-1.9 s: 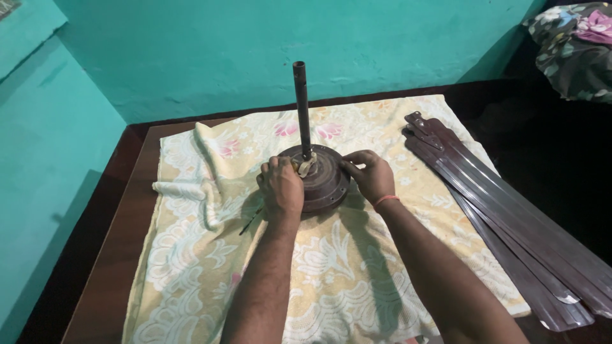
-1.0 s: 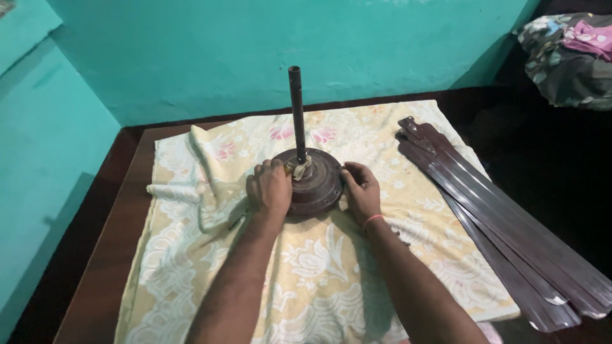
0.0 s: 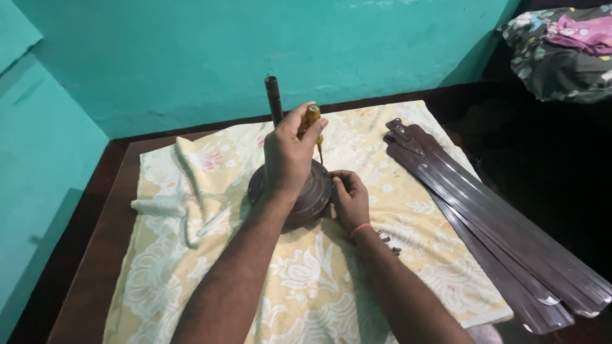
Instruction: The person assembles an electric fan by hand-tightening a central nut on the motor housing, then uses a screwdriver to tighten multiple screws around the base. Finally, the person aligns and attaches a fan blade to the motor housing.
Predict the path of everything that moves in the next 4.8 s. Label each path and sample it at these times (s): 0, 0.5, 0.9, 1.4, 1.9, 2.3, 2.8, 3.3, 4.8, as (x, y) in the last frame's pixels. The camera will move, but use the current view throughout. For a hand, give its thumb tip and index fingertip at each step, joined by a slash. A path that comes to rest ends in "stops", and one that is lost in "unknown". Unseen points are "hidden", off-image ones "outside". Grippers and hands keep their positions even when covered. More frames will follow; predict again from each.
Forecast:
yellow-handled screwdriver: (317, 131) (318, 133) (317, 134) (317, 135) (318, 134) (322, 132) (325, 121) (320, 119) (317, 131)
left hand: (324, 121)/(314, 105) (325, 124)/(314, 109) (322, 124)/(313, 109) (316, 123)/(306, 104) (317, 124)/(311, 100) (324, 121)/(323, 91) (329, 117)/(327, 87) (325, 119)/(318, 85) (318, 119)/(311, 85)

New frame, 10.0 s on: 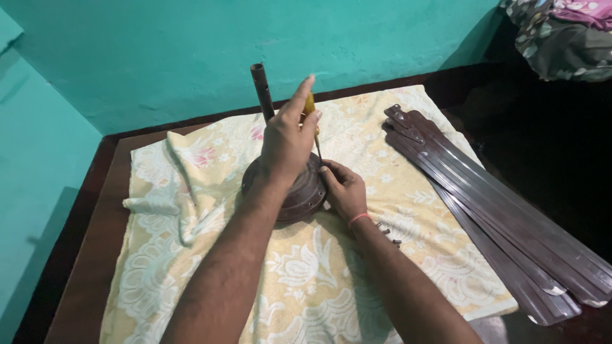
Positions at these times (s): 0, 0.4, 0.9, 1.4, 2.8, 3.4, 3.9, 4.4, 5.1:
yellow-handled screwdriver: (314, 122) (314, 123) (315, 122) (318, 120) (316, 121) (328, 111) (328, 112) (321, 117) (327, 113)
left hand: (318, 110)/(308, 73) (320, 113)/(310, 74) (321, 110)/(311, 72) (323, 111)/(317, 75) (321, 106)/(314, 74) (336, 110)/(333, 77) (330, 110)/(326, 77) stops

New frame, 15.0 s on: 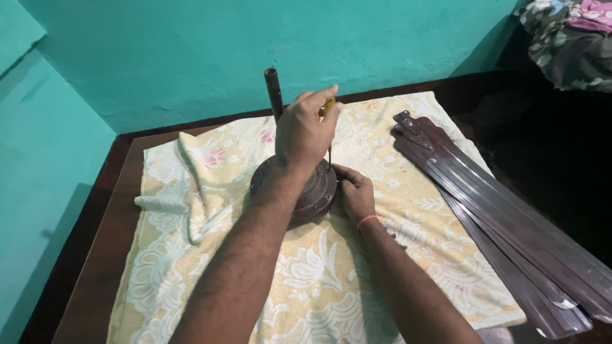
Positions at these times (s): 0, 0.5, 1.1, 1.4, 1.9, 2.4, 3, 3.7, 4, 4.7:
yellow-handled screwdriver: (330, 124) (331, 124) (332, 123) (330, 127) (332, 124) (263, 118) (211, 245) stops
left hand: (336, 103)/(334, 85) (339, 104)/(335, 86) (342, 105)/(339, 85) (338, 106)/(333, 85) (340, 107)/(336, 84) (270, 113)/(261, 84) (249, 189)/(244, 171) (241, 205)/(241, 185) stops
right hand: (343, 183)/(332, 167) (344, 183)/(331, 166) (343, 183)/(332, 167) (344, 183)/(331, 167) (343, 183)/(331, 167) (342, 174)/(334, 167) (338, 173)/(334, 169) (338, 172)/(334, 170) (337, 178)/(334, 175) (369, 191)/(368, 185)

